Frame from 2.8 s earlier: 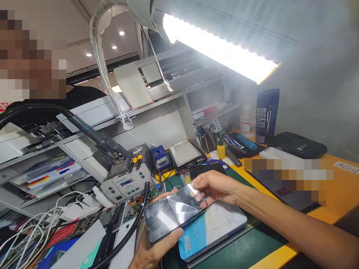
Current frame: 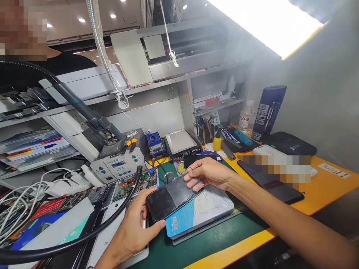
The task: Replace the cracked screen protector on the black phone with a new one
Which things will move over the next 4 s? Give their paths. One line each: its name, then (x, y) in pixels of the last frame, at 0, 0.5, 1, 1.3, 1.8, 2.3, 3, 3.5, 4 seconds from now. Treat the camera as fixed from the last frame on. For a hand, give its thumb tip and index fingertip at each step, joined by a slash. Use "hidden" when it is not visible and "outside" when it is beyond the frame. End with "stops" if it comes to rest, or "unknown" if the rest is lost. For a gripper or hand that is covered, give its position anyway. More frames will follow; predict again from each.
left hand: (161, 218)/(156, 189) (162, 217)/(160, 192) (162, 218)/(161, 193) (162, 218)/(161, 193) (162, 215)/(160, 195) (161, 214)/(161, 194) (160, 213)/(162, 193) (161, 214)/(161, 193) (163, 227)/(163, 199)
right hand: (185, 175)/(188, 172) (189, 174)/(188, 172) (190, 174)/(188, 173) (188, 173)/(189, 172) (191, 172)/(188, 172) (192, 173)/(188, 168) (188, 172)/(188, 167) (190, 174)/(190, 167) (193, 177)/(190, 168)

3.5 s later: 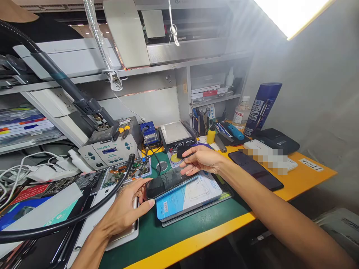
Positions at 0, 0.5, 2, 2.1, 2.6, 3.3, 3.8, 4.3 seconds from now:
left hand: (152, 198)/(154, 180) (154, 210)/(155, 185) (222, 213)/(212, 194) (223, 212)/(214, 194) (227, 219)/(215, 196) (226, 227)/(215, 196) (228, 228)/(216, 197) (231, 230)/(217, 199)

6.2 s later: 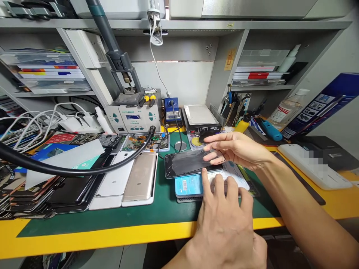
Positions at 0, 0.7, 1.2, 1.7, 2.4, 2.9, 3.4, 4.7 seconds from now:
left hand: (257, 229)/(243, 196) (253, 223)/(236, 177) (247, 216)/(229, 174) (247, 216)/(229, 175) (243, 217)/(230, 175) (242, 219)/(231, 175) (243, 219)/(230, 175) (227, 207)/(219, 174)

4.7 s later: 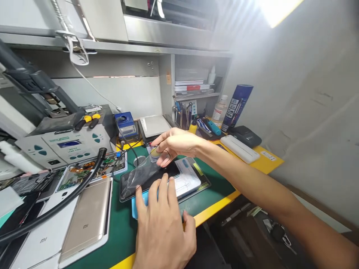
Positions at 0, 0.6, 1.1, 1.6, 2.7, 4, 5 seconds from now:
black phone: (149, 180) (150, 181) (152, 179) (154, 176) (152, 176) (154, 175) (153, 173)
cracked clear screen protector: (145, 171) (149, 171) (151, 170) (154, 167) (146, 169) (144, 168) (147, 169)
left hand: (184, 208)/(174, 179) (171, 207)/(170, 180) unknown
right hand: (158, 152)/(151, 147) (161, 146)/(157, 146) (164, 139)/(160, 143) (167, 146)/(161, 145) (165, 160)/(163, 158) stops

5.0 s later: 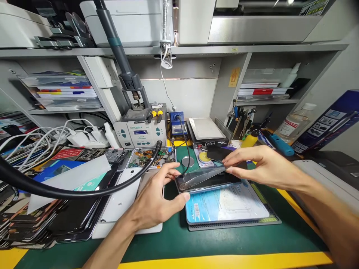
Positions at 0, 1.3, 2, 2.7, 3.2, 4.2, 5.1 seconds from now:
black phone: (208, 181) (196, 180) (195, 183) (194, 183) (195, 183) (202, 185) (213, 214)
cracked clear screen protector: (204, 176) (197, 177) (194, 181) (191, 180) (200, 171) (260, 159) (244, 188)
left hand: (187, 194)/(181, 167) (195, 194)/(174, 161) (197, 197)/(177, 161) (195, 200)/(176, 161) (196, 201)/(173, 160) (192, 205)/(157, 160) (200, 195)/(236, 214)
right hand: (229, 171)/(225, 168) (214, 187)/(205, 181) (210, 194)/(200, 186) (209, 193)/(197, 187) (215, 181)/(201, 174) (256, 139)/(254, 142) (239, 167)/(236, 172)

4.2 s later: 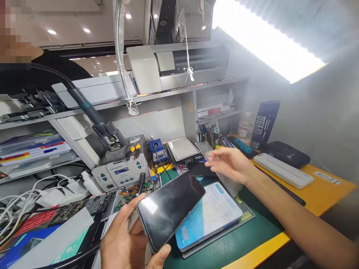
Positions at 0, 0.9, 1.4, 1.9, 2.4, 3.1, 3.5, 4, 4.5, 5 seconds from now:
black phone: (171, 208) (195, 234) (195, 232) (178, 231) (157, 235) (137, 232) (125, 231) outside hidden (118, 192)
cracked clear screen protector: (219, 168) (210, 197) (215, 199) (213, 199) (210, 196) (212, 196) (210, 192) (208, 193) (208, 194) (210, 192)
left hand: (163, 229)/(129, 201) (176, 217)/(208, 223) (181, 237)/(203, 226) (174, 248)/(178, 213) outside/(180, 224) unknown
right hand: (212, 153)/(211, 156) (202, 181)/(202, 185) (204, 177)/(205, 182) (202, 175)/(207, 180) (202, 173)/(204, 178) (201, 171)/(203, 177) (201, 171)/(200, 175) (199, 172)/(200, 176) (198, 172)/(200, 178) (197, 173)/(200, 175)

